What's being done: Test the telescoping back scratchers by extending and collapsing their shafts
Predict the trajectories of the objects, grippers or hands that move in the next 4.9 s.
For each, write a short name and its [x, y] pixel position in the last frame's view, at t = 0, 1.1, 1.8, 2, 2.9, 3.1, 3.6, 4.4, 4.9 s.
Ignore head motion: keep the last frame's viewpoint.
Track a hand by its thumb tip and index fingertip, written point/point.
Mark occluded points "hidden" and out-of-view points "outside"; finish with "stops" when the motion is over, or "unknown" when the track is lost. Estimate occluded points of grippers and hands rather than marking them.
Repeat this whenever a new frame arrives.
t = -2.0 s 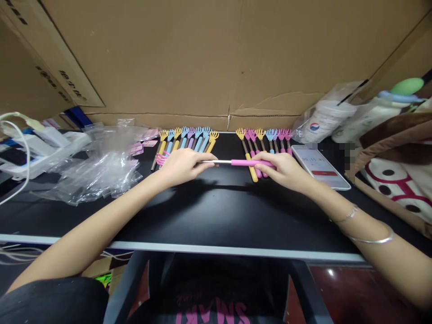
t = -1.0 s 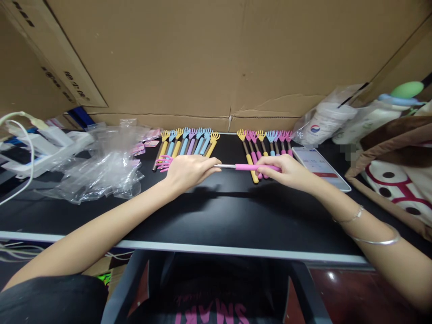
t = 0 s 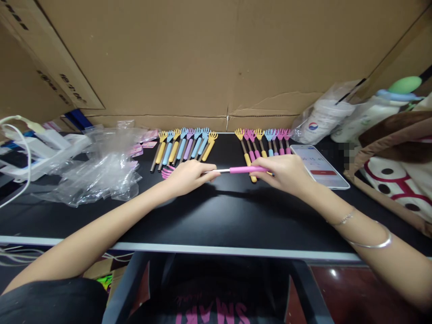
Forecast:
pink telescoping back scratcher: [221, 171] [219, 173] [225, 181] [224, 178] [215, 176] [217, 173] [222, 164] [223, 167] [226, 170]
left hand: [219, 174]/[209, 182] [221, 176]/[207, 175] [225, 183]/[214, 193] [225, 182]/[213, 189] [217, 181]/[206, 186] [213, 180]/[210, 181] [212, 168]/[202, 166] [212, 168]/[201, 168] [216, 175]/[206, 176]
right hand: [251, 172]/[257, 173] [246, 177]/[251, 183] [247, 182]/[253, 178] [248, 180]/[253, 176] [244, 179]/[249, 177] [249, 175]/[254, 175] [255, 167]/[261, 167] [251, 174]/[254, 179] [255, 170]/[261, 168]

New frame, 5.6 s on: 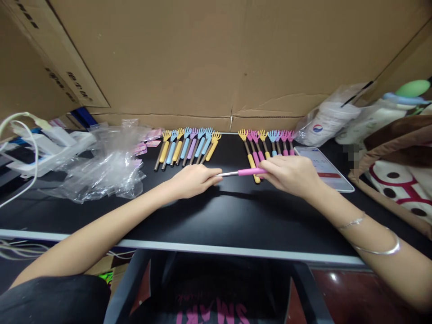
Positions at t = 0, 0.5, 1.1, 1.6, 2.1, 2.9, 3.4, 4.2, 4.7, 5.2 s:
pink telescoping back scratcher: [229, 174] [227, 170] [227, 175] [229, 179] [229, 176] [229, 176] [229, 176] [233, 182] [234, 178] [237, 176]
left hand: [221, 178]/[212, 185] [219, 172]/[207, 174] [221, 176]/[210, 176] [224, 183]/[213, 190] [223, 181]/[214, 186] [224, 178]/[220, 173] [223, 180]/[217, 178] [226, 185]/[229, 180] [217, 181]/[214, 181] [209, 180]/[208, 184]
right hand: [257, 172]/[264, 169] [255, 174]/[258, 175] [251, 179]/[257, 187] [255, 178]/[263, 176] [254, 177]/[263, 175] [252, 181]/[253, 186] [250, 180]/[256, 178] [245, 186]/[241, 180] [255, 180]/[249, 180] [267, 179]/[259, 180]

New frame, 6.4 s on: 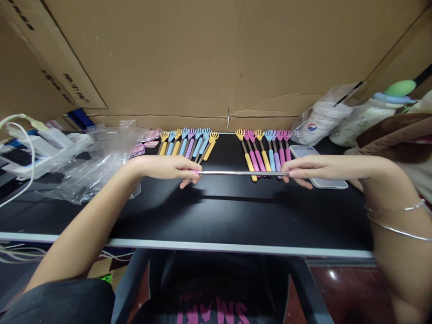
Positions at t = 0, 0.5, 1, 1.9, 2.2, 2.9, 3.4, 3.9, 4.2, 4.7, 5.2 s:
pink telescoping back scratcher: [242, 173] [249, 171] [248, 161] [246, 159] [238, 158] [244, 148] [240, 148] [238, 150] [238, 150] [237, 153] [239, 163]
left hand: [201, 178]/[188, 186] [200, 177]/[187, 186] [186, 166]/[175, 175] [167, 163]/[158, 171] [146, 162]/[145, 169] [160, 148]/[160, 149] [157, 146]/[161, 145] [155, 150]/[156, 148] [156, 150]/[157, 148] [160, 151]/[162, 150] [178, 163]/[179, 161]

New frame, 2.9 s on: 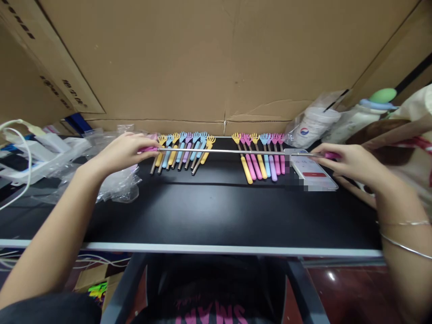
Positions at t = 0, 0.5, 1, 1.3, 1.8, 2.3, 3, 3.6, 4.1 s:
pink telescoping back scratcher: [240, 152] [236, 152] [234, 153] [233, 153] [233, 156] [235, 166] [234, 162] stops
left hand: [158, 153]/[158, 153] [154, 150]/[158, 149] [153, 154]/[154, 152] [153, 154]/[154, 152] [158, 155]/[160, 154] [175, 166]/[176, 164] [171, 163]/[168, 162] [167, 162]/[166, 160] [168, 161]/[168, 159]
right hand: [312, 160]/[312, 158] [301, 156]/[297, 154] [308, 156]/[313, 158] [309, 157]/[311, 159] [302, 161]/[302, 162] [288, 170]/[290, 171] [296, 166]/[298, 166] [298, 166]/[304, 169] [301, 168]/[300, 166]

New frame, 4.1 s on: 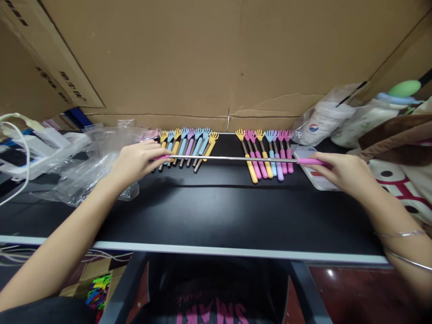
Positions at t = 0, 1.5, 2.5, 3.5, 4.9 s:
pink telescoping back scratcher: [236, 158] [241, 161] [243, 162] [240, 166] [241, 176]
left hand: [169, 158]/[169, 156] [183, 158]/[184, 155] [181, 155]/[179, 157] [184, 161]/[182, 160] [209, 177]/[208, 174]
right hand: [311, 167]/[309, 164] [295, 167]/[296, 163] [299, 167]/[304, 161] [292, 171]/[292, 167] [270, 179]/[269, 175]

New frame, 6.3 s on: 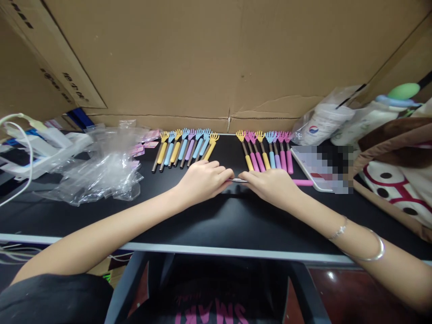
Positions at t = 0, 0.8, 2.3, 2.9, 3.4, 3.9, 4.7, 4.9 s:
pink telescoping back scratcher: [242, 181] [249, 171] [249, 173] [249, 168] [244, 164] [239, 167] [247, 144] [248, 139]
left hand: [232, 182]/[226, 179] [215, 171]/[212, 170] [203, 178]/[197, 184] [177, 167]/[177, 173] [155, 162]/[154, 169] [148, 166]/[149, 172] [139, 137]/[139, 141] [141, 136]/[140, 138]
right hand: [247, 180]/[246, 180] [259, 174]/[260, 173] [270, 182]/[264, 184] [303, 178]/[296, 185] [320, 174]/[313, 182] [316, 175]/[315, 181] [347, 135]/[347, 137] [352, 129]/[352, 130]

